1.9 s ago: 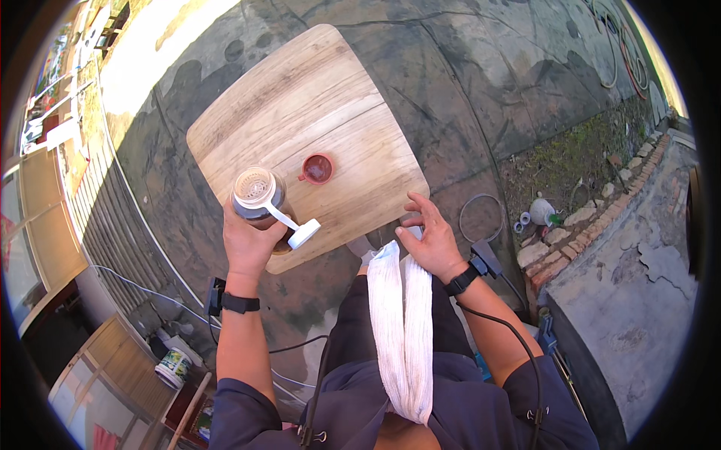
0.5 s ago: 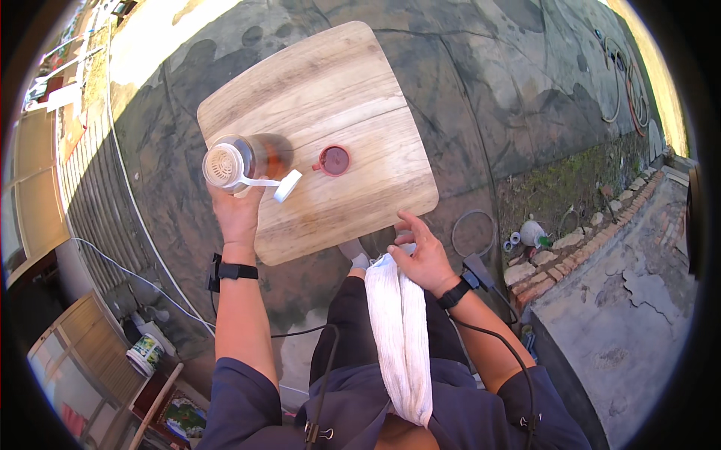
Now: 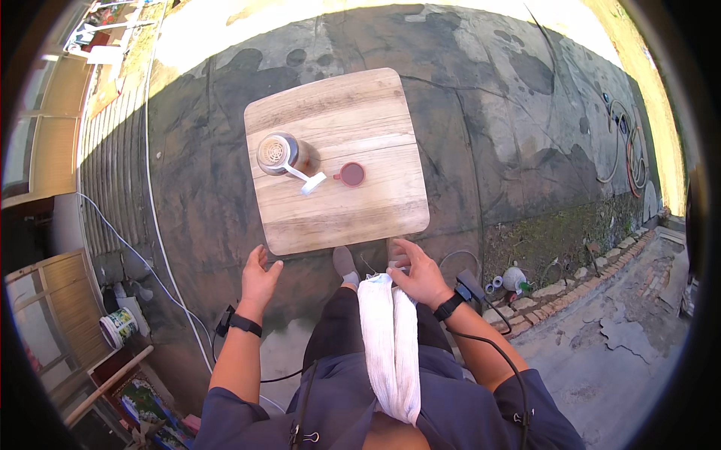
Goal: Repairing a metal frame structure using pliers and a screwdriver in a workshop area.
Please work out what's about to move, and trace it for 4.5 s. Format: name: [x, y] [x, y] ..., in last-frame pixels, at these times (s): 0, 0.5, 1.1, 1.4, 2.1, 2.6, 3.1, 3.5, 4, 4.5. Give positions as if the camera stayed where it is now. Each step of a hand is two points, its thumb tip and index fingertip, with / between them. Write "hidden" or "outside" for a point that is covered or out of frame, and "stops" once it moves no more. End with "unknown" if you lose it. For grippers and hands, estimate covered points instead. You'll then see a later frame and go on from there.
left hand: [281, 264]/[262, 246] [319, 369]/[310, 361] [311, 401]/[312, 397] [309, 403]/[311, 398] [295, 414]/[299, 404] [291, 367]/[293, 368] [248, 372]/[254, 369] [249, 383]/[253, 379] [247, 391]/[246, 378] [243, 394]/[241, 381]
right hand: [394, 273]/[400, 243] [410, 291]/[403, 260] [265, 283]/[264, 265] [219, 301]/[220, 286] [196, 361]/[197, 357] [206, 388]/[207, 384] [207, 390]/[209, 386] [203, 385]/[205, 381] stops

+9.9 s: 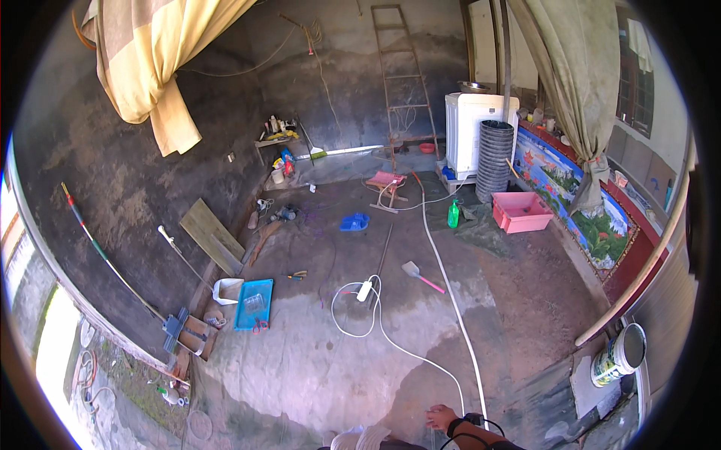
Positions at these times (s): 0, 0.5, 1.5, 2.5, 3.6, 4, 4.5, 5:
right hand: [426, 415]/[429, 411] [425, 414]/[430, 411] [425, 413]/[429, 410] [423, 414]/[428, 411] [309, 412]/[315, 406] [242, 408]/[248, 404] [153, 395]/[159, 392] [123, 393]/[129, 392]

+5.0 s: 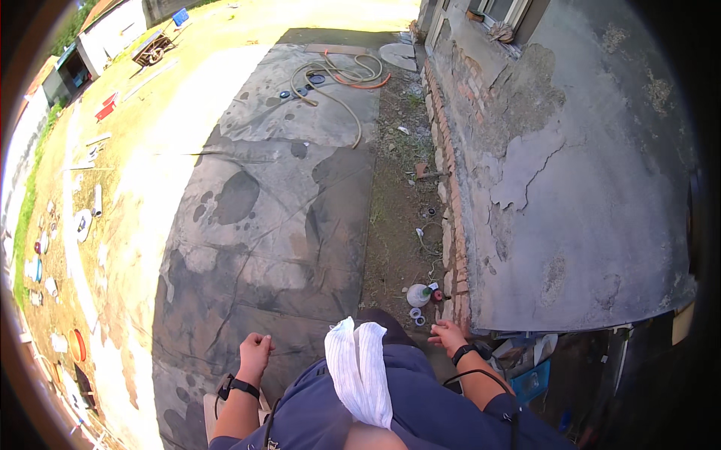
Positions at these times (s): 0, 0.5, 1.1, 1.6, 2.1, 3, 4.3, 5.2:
aluminium door with glass panel: [436, 22] [436, 22] [436, 22] [436, 22] [436, 22] [436, 22] [436, 22] [502, 5]
left hand: [268, 338]/[268, 344] [220, 260]/[221, 259] [187, 136]/[191, 135] [200, 93]/[201, 94] [222, 49]/[222, 50] [289, 11]/[289, 12] [420, 9]/[421, 11] [460, 11]/[463, 13]
right hand: [434, 326]/[436, 323] [358, 186]/[363, 189] [305, 110]/[311, 116] [290, 62]/[296, 68] [293, 43]/[298, 48] [337, 18]/[341, 23] [397, 34]/[398, 37] [411, 43]/[410, 47]

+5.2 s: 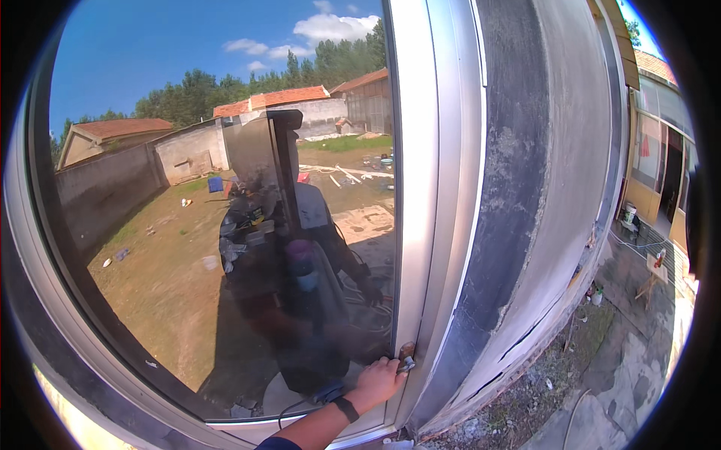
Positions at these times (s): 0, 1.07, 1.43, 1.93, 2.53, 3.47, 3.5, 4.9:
aluminium door with glass panel: [237, 225] [276, 189] [246, 201] [254, 192] [252, 183] [232, 174] [232, 173] [224, 184]
left hand: [404, 375]/[396, 366] [389, 306]/[384, 307] [355, 303]/[351, 306] [342, 295]/[338, 297] [329, 286]/[327, 288] [317, 290]/[316, 275] [316, 289]/[316, 274] [308, 286]/[301, 269]
right hand: outside [476, 426]/[473, 428] outside outside outside [460, 448]/outside stops

